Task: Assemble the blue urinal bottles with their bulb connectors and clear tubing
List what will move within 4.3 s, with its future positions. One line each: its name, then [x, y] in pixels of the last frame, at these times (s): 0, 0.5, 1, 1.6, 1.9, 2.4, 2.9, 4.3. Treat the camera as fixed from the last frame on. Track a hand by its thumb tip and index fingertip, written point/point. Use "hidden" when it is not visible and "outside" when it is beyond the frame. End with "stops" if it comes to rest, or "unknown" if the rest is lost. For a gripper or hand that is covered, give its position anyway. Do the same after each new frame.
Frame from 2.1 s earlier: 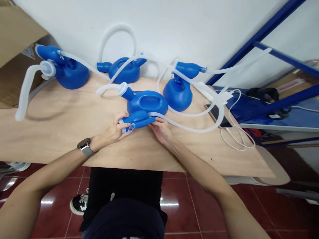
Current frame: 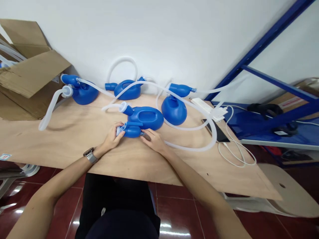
blue urinal bottle: [146, 118] [146, 118] [146, 118] [146, 118] [146, 118] [146, 118] [147, 118] [135, 125]
blue bulb connector: [132, 131] [129, 127] [129, 131] [128, 131] [128, 132] [130, 130] [126, 132] [129, 137]
clear corrugated tube: [193, 105] [184, 99] [185, 100] [191, 100] [189, 101] [195, 103] [190, 101] [225, 94]
left hand: [123, 131]/[122, 125] [125, 133]/[123, 127] [122, 127]/[122, 127] [122, 125]/[120, 126] [124, 125]/[121, 125] [125, 125]/[122, 126] [119, 124]/[117, 125] [119, 147]/[114, 132]
right hand: [141, 137]/[139, 131] [141, 139]/[140, 134] [139, 140]/[138, 135] [138, 140]/[136, 135] [139, 140]/[137, 135] [142, 140]/[140, 135] [150, 119]/[155, 108] [154, 117]/[143, 120]

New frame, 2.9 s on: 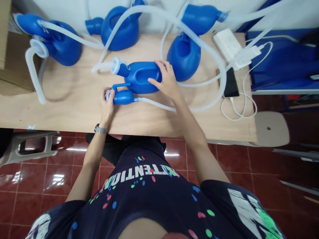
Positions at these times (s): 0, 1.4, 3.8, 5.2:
blue urinal bottle: [145, 77] [129, 93] [54, 74] [55, 74]
blue bulb connector: [123, 98] [123, 106] [13, 41] [13, 41]
clear corrugated tube: [202, 44] [260, 27] [64, 119] [64, 119]
blue urinal bottle: [184, 57] [184, 57] [176, 62] [179, 61]
blue bulb connector: [201, 19] [201, 19] [191, 23] [138, 69]
clear corrugated tube: [244, 52] [244, 52] [244, 52] [207, 83]
translucent white cap: [183, 10] [183, 10] [174, 17] [127, 75]
left hand: [113, 91]/[112, 92] [115, 118]/[109, 102] [58, 80]/[53, 75] [84, 92]/[86, 92]
right hand: [148, 79]/[154, 61] [148, 81]/[137, 84] [176, 53]/[202, 20] [142, 79]/[135, 60]

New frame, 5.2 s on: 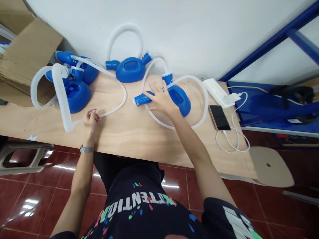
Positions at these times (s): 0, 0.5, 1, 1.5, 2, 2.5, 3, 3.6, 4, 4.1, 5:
blue bulb connector: [145, 98] [142, 104] [152, 106] [151, 109] [150, 111] [154, 111] [151, 115] [156, 113] [148, 114] [144, 114] [132, 105]
clear corrugated tube: [203, 118] [198, 122] [211, 122] [213, 128] [217, 137] [219, 141] [218, 140] [218, 143] [209, 145] [208, 146] [194, 138]
translucent white cap: [135, 102] [131, 105] [136, 107] [142, 109] [140, 110] [132, 103] [117, 102] stops
white plastic ring: hidden hidden hidden hidden [142, 110] [145, 109] [141, 114] [125, 105] [121, 105] [117, 102] [110, 104]
left hand: [95, 110]/[96, 111] [134, 107]/[130, 102] [146, 116]/[146, 110] [144, 115]/[143, 119] [137, 105]/[146, 107] [133, 103]/[136, 101] [145, 118]/[139, 120] [130, 108]/[127, 110] [127, 107]/[125, 110] [124, 105]/[123, 108] [124, 103]/[126, 102]
right hand: [147, 106]/[143, 92] [142, 112]/[143, 107] [149, 113]/[151, 112] [150, 116]/[152, 115] [149, 117]/[152, 115] [155, 115]/[157, 113] [151, 119]/[151, 115] [158, 113]/[161, 108] [150, 116]/[153, 110] [145, 115]/[148, 111] [146, 108]/[144, 108]

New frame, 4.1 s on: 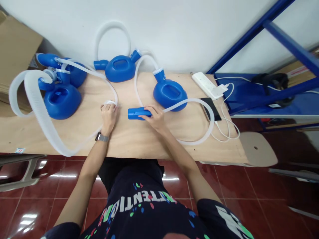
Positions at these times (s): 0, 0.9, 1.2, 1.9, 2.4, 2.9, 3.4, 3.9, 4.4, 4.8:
blue bulb connector: [139, 114] [126, 106] [128, 110] [125, 109] [137, 116] [136, 119] [132, 121] [139, 132] [142, 140] [94, 115]
clear corrugated tube: [203, 139] [192, 134] [186, 127] [192, 134] [204, 135] [200, 116] [222, 121] [220, 105] [232, 111] [208, 115]
white plastic ring: [110, 104] [102, 106] stops
left hand: [118, 107]/[117, 109] [117, 105]/[119, 103] [120, 109]/[122, 106] [117, 105]/[120, 106] [127, 113]/[133, 112] [126, 115]/[130, 118] [138, 131]/[125, 110] [132, 121]/[141, 135] [133, 136]/[138, 138] [98, 121]/[86, 115]
right hand: [140, 114]/[142, 110] [140, 108]/[138, 107] [139, 104]/[139, 110] [141, 108]/[141, 107] [171, 89]/[160, 102] [178, 85]/[164, 102] [178, 85]/[165, 105] [180, 84]/[163, 100] [210, 60]/[217, 56] unknown

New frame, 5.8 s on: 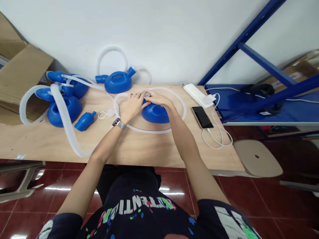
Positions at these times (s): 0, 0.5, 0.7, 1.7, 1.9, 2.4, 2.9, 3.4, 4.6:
blue bulb connector: [85, 121] [85, 121] [85, 121] [85, 121] [85, 121] [85, 121] [83, 123] [86, 118] [133, 125]
white plastic ring: hidden hidden hidden [145, 103] [131, 104] [100, 122] [92, 125] [84, 128] [124, 124]
left hand: [148, 101]/[145, 92] [142, 92]/[143, 93] [137, 89]/[141, 91] [146, 102]/[135, 107] [136, 103]/[128, 111] [105, 122]/[105, 126] unknown
right hand: [143, 99]/[141, 96] [144, 92]/[148, 78] [143, 95]/[146, 81] [140, 112]/[139, 102] [143, 112]/[142, 102] [119, 120]/[116, 116] [95, 123]/[85, 117] [97, 119]/[91, 112] [130, 135]/[130, 122]

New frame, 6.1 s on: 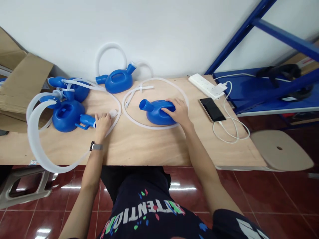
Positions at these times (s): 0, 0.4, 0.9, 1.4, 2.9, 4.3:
blue urinal bottle: [161, 112] [161, 112] [159, 114] [158, 118] [160, 113] [164, 112]
blue bulb connector: [87, 121] [86, 126] [86, 126] [86, 126] [86, 126] [117, 125]
translucent white cap: [114, 114] [114, 114] [114, 114] [114, 114] [114, 108] [126, 118]
white plastic ring: [105, 118] [107, 119] [130, 108] [140, 114] [142, 103] [143, 100]
white plastic ring: [95, 123] [94, 126] [92, 131] [92, 131] [92, 131] [124, 124]
left hand: [110, 119]/[111, 118] [106, 121]/[108, 115] [129, 113]/[127, 102] [142, 113]/[142, 105] [116, 109]/[113, 101] [120, 131]/[114, 119]
right hand: [161, 108]/[164, 102] [162, 108]/[165, 102] [160, 110]/[162, 103] [158, 114]/[159, 107] [161, 109]/[163, 102] [127, 121]/[121, 116]

